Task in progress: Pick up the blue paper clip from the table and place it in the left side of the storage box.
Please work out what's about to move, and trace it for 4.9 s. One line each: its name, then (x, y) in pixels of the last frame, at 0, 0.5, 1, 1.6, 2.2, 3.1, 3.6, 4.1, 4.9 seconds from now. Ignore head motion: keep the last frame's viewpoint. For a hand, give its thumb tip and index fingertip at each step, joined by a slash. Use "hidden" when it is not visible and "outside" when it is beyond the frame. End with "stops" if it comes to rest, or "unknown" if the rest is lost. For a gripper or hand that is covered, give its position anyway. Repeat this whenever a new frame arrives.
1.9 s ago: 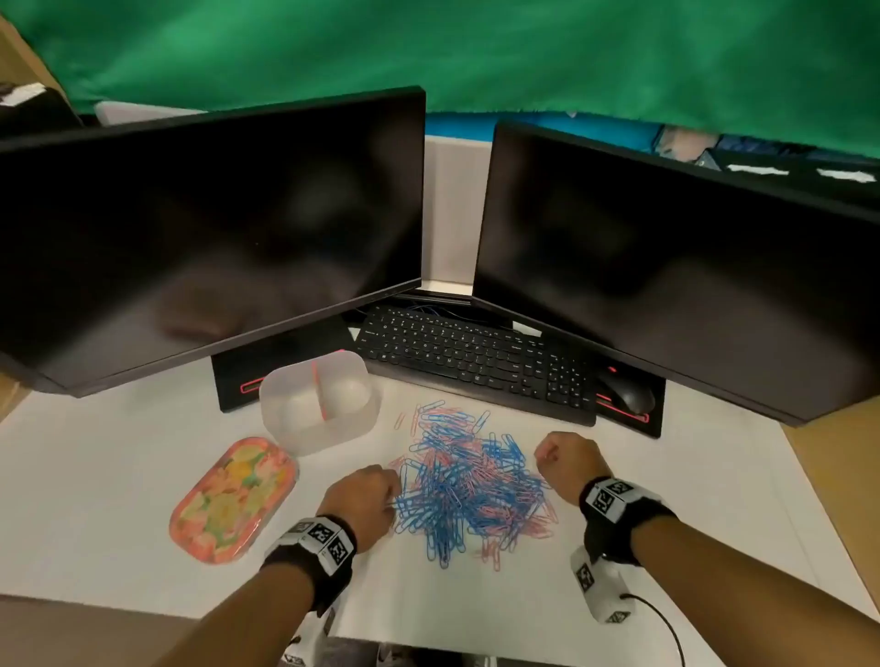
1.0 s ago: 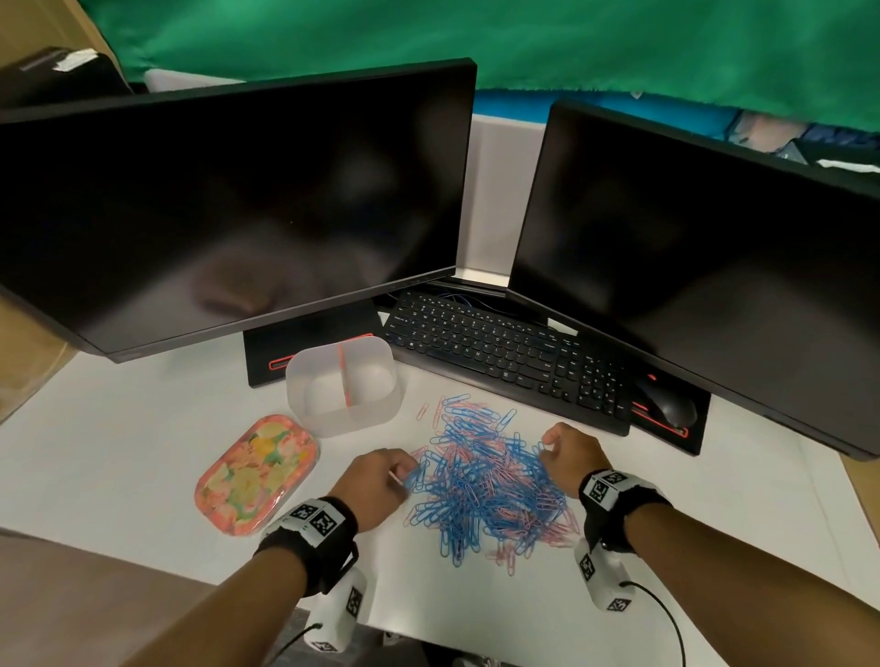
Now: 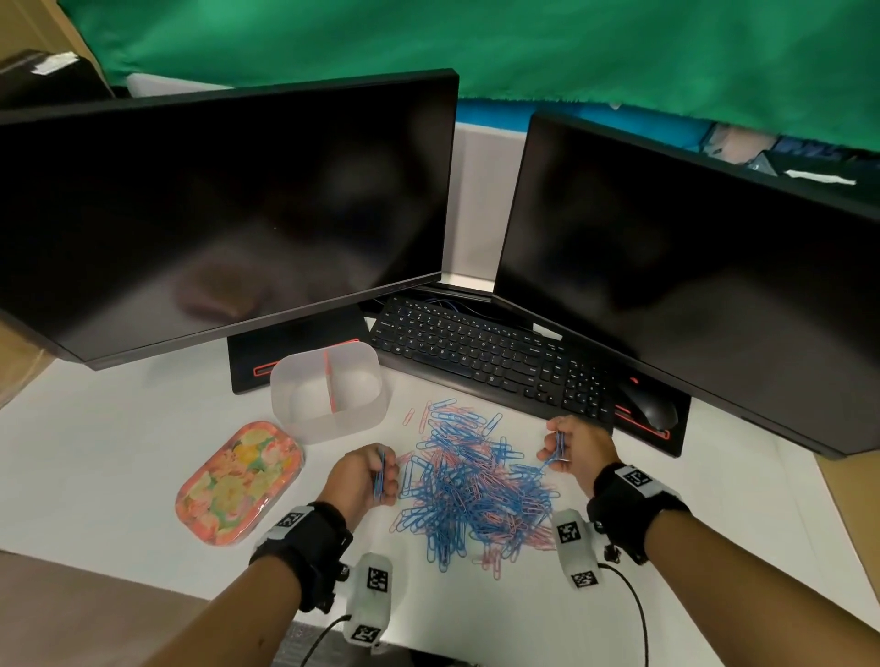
bunch of blue paper clips: (560, 446) (549, 420) (528, 417) (482, 399) (321, 362) hidden hidden hidden hidden
bunch of blue paper clips: (380, 477) hidden hidden (371, 445) (295, 407) hidden hidden hidden hidden
left hand: (382, 474)/(389, 467) (409, 476)/(398, 482) (408, 472)/(400, 474) (387, 453)/(390, 454) (285, 368)/(295, 371) (394, 469)/(403, 469) (398, 492)/(401, 487) (402, 479)/(411, 473) (406, 492)/(415, 487)
right hand: (560, 427)/(548, 431) (554, 390)/(537, 395) (532, 383)/(514, 389) (483, 364)/(466, 371) (320, 323)/(301, 327) (464, 421)/(451, 429) (435, 520)/(452, 526) (471, 495)/(462, 491) (487, 475)/(475, 475)

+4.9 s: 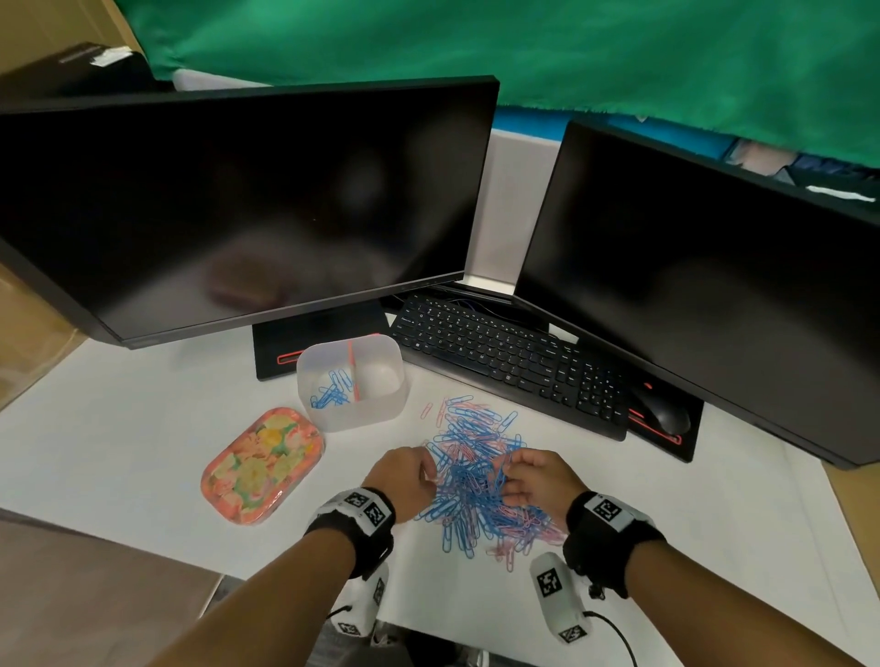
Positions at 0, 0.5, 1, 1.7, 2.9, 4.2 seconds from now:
bunch of blue paper clips: (502, 474) (512, 467) (463, 443) (347, 367) hidden hidden
left hand: (424, 482)/(432, 478) (424, 476)/(433, 479) (358, 394)/(371, 389) (297, 356)/(307, 355) (420, 478)/(423, 481) (415, 475)/(413, 474)
right hand: (504, 469)/(493, 468) (506, 443)/(495, 451) (453, 420)/(447, 428) (337, 349)/(333, 343) (457, 536)/(453, 545) (450, 499)/(437, 501)

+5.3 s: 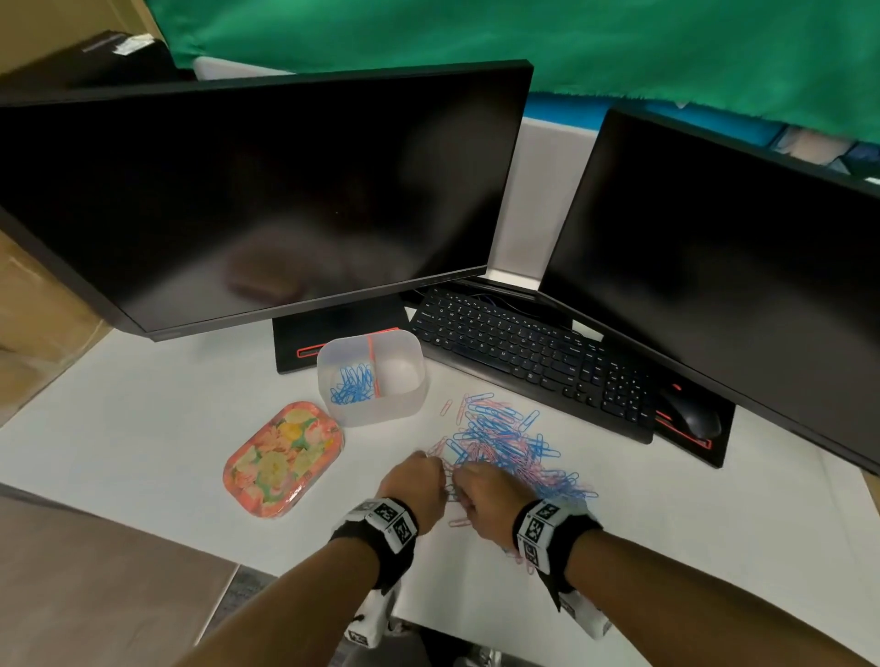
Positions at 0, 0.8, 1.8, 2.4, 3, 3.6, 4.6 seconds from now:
bunch of blue paper clips: hidden (438, 428) (366, 366) hidden hidden hidden hidden
left hand: (443, 487)/(437, 477) (384, 431)/(404, 424) (332, 341)/(335, 334) (443, 458)/(452, 458) (444, 467)/(447, 466) (443, 460)/(459, 442) (485, 499)/(475, 493)
right hand: (475, 496)/(466, 502) (438, 436)/(418, 444) (364, 356)/(356, 361) (491, 438)/(477, 450) (499, 503)/(509, 499) (547, 487)/(531, 474) (521, 515)/(505, 508)

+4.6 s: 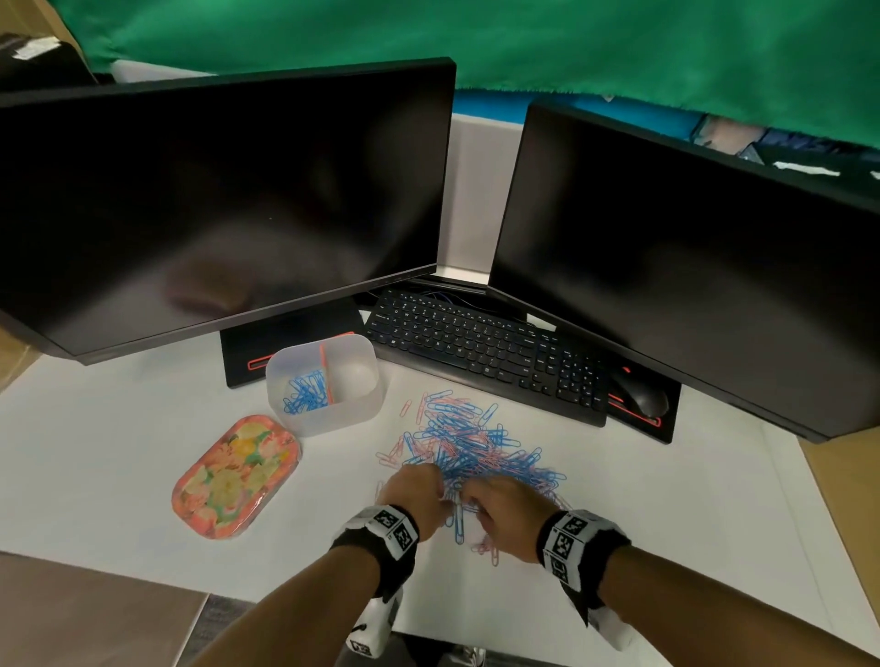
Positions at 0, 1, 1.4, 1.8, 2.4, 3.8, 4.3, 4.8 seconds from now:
bunch of blue paper clips: hidden hidden (354, 438) (281, 390) hidden hidden hidden hidden
left hand: (447, 496)/(438, 491) (393, 462)/(413, 457) (352, 428)/(373, 420) (279, 348)/(293, 360) (293, 358)/(308, 355) (406, 471)/(410, 465) (393, 471)/(399, 473) (402, 479)/(407, 481)
right hand: (482, 508)/(467, 503) (472, 529)/(454, 525) (429, 501)/(428, 505) (346, 400)/(343, 407) (335, 363)/(324, 368) (451, 511)/(440, 510) (469, 510)/(448, 501) (576, 488)/(558, 476)

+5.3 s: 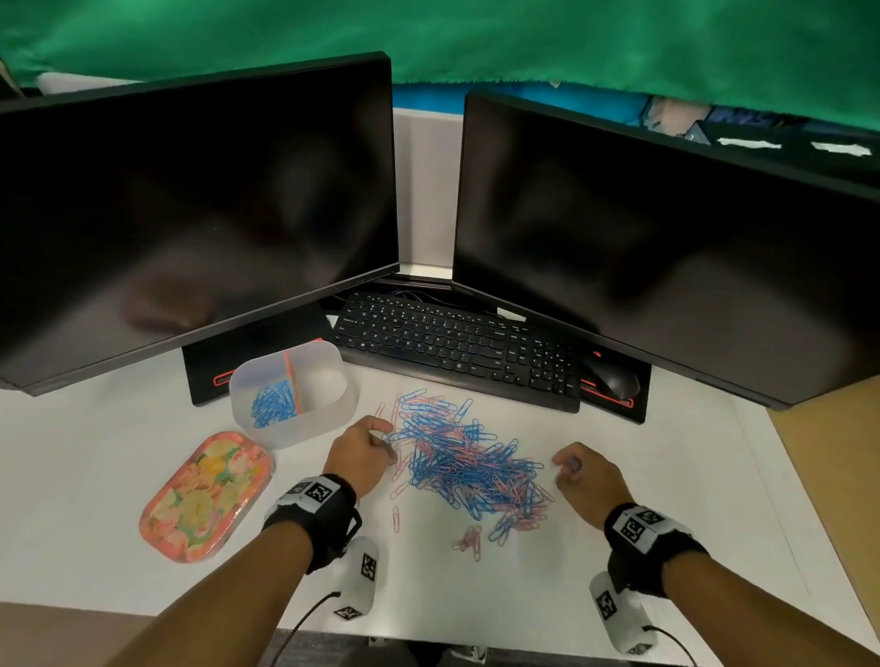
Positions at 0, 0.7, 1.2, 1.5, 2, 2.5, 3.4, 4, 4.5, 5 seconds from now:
bunch of blue paper clips: (573, 465) (545, 462) (540, 460) (547, 452) (432, 426) (292, 395) hidden hidden hidden hidden
left hand: (378, 452)/(395, 434) (381, 440)/(378, 435) (390, 450)/(386, 446) (387, 447)/(392, 442) (361, 417)/(372, 419) (251, 372)/(261, 373) (391, 434)/(404, 439) (420, 471)/(419, 473) (419, 465)/(429, 444) (430, 458)/(432, 464)
right hand: (566, 476)/(554, 467) (552, 465)/(536, 464) (541, 460)/(527, 457) (552, 457)/(534, 451) (449, 429)/(438, 441) (283, 384)/(269, 387) (500, 420)/(492, 430) (496, 479)/(488, 476) (476, 462)/(473, 471) (485, 448)/(484, 448)

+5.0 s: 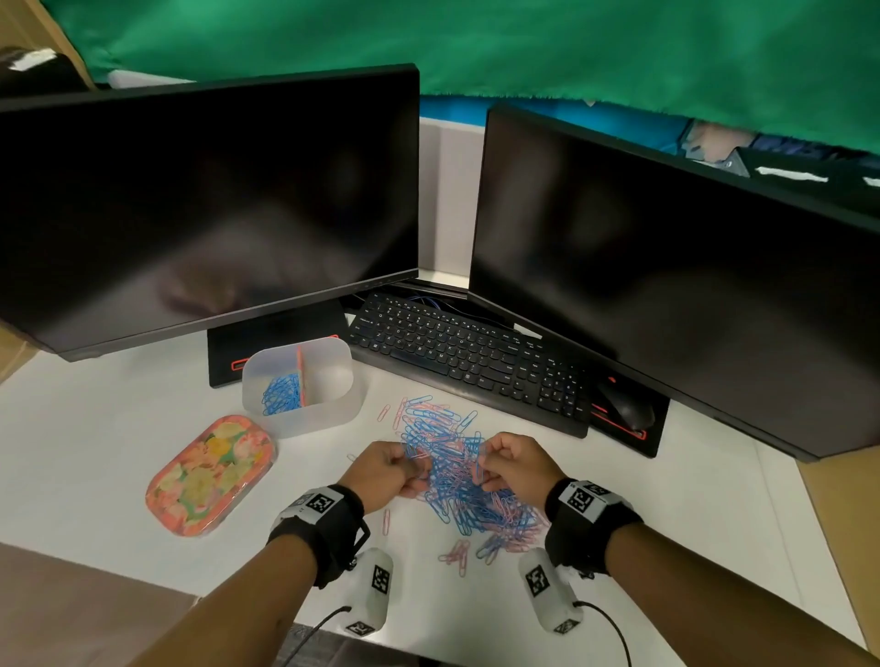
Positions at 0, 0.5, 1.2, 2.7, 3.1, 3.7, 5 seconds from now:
left hand: (426, 465)/(426, 472) (441, 473)/(441, 475) (431, 434)/(448, 446) (252, 382)/(264, 368) (327, 402)/(343, 400) (403, 475)/(408, 473) (439, 473)/(421, 482)
right hand: (482, 462)/(480, 462) (451, 460)/(448, 461) (459, 446)/(454, 452) (285, 364)/(275, 363) (404, 393)/(400, 400) (436, 504)/(440, 506) (472, 486)/(466, 487)

